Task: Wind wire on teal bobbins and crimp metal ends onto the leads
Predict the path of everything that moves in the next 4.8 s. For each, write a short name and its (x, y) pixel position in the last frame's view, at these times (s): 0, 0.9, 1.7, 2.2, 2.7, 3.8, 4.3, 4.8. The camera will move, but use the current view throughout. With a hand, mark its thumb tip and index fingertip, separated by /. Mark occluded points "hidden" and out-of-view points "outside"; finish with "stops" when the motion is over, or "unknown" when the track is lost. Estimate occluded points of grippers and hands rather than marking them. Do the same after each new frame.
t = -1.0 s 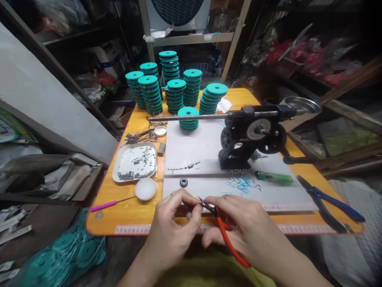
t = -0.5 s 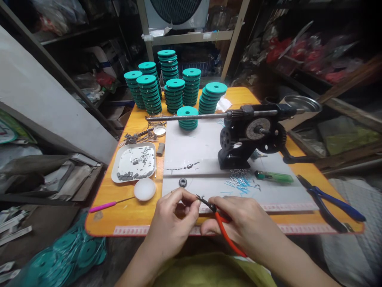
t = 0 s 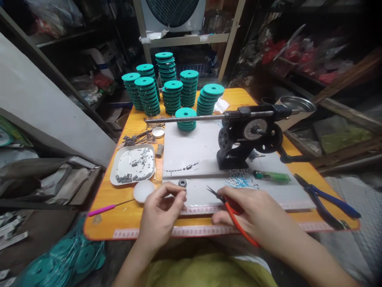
red-handled pliers: (230, 211) hidden hidden hidden hidden (281, 258) (317, 230) (361, 197)

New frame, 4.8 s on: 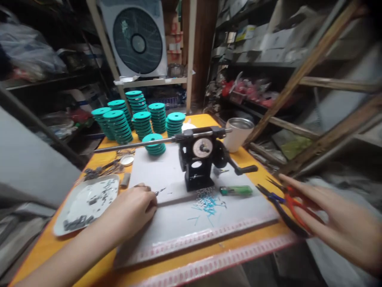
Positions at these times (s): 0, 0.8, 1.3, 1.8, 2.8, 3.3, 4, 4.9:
red-handled pliers: (291, 199) (247, 172) (238, 177) stops
thin lead with dark beads and metal sleeve: (159, 192) (159, 192) (159, 192) (149, 198) hidden hidden (147, 212) hidden
left hand: (152, 204)/(155, 210) (91, 196)/(92, 196) (83, 189)/(86, 192) (88, 195)/(95, 195) outside outside (119, 221)/(126, 191) unknown
right hand: (291, 203)/(280, 180) (250, 154)/(244, 152) unknown

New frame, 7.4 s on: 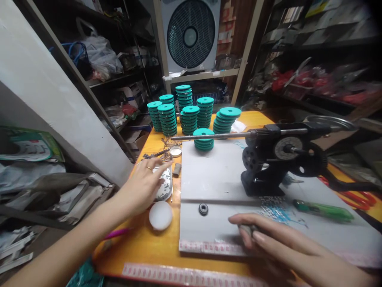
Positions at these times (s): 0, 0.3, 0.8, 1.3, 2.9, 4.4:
red-handled pliers: (352, 195) (352, 195) (352, 195) (352, 195) (352, 195) (364, 187)
left hand: (165, 181)/(176, 168) outside/(240, 227) (224, 255)/(220, 255) (165, 208)/(172, 205) (147, 184)/(146, 190) unknown

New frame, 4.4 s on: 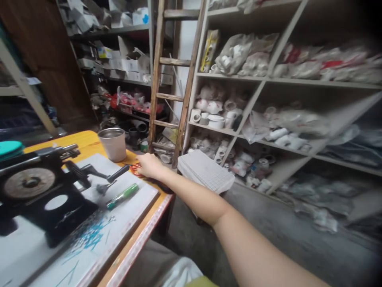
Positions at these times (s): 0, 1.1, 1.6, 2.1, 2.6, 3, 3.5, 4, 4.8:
red-handled pliers: (135, 168) hidden hidden hidden hidden outside hidden outside outside

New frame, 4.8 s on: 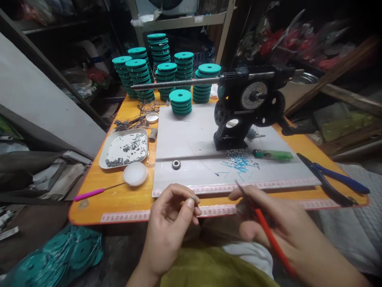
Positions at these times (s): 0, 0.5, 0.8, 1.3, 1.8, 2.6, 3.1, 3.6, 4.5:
red-handled pliers: (260, 217) (337, 149) (311, 150) stops
thin lead with dark beads and metal sleeve: (196, 205) (183, 198) (176, 194) (188, 207) (112, 253) (145, 227) (200, 222) (218, 175) hidden
left hand: (196, 198)/(198, 204) (144, 184)/(138, 187) (175, 192)/(170, 197) (187, 205)/(188, 213) (102, 251)/(106, 264) (141, 234)/(144, 239) (199, 224)/(198, 232) (213, 176)/(221, 167) (201, 198)/(208, 194)
right hand: (238, 224)/(234, 205) (323, 154)/(330, 136) (313, 150)/(306, 144) (198, 213)/(185, 198) (130, 250)/(128, 262) (158, 230)/(153, 239) (217, 219)/(206, 221) (268, 163)/(265, 159) (230, 186)/(220, 173)

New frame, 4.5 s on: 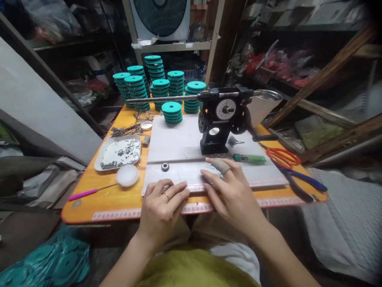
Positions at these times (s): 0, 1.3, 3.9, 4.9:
left hand: (184, 195)/(191, 192) (183, 234)/(178, 239) unknown
right hand: (209, 184)/(201, 173) (200, 190)/(200, 174) outside (224, 86)/(219, 83)

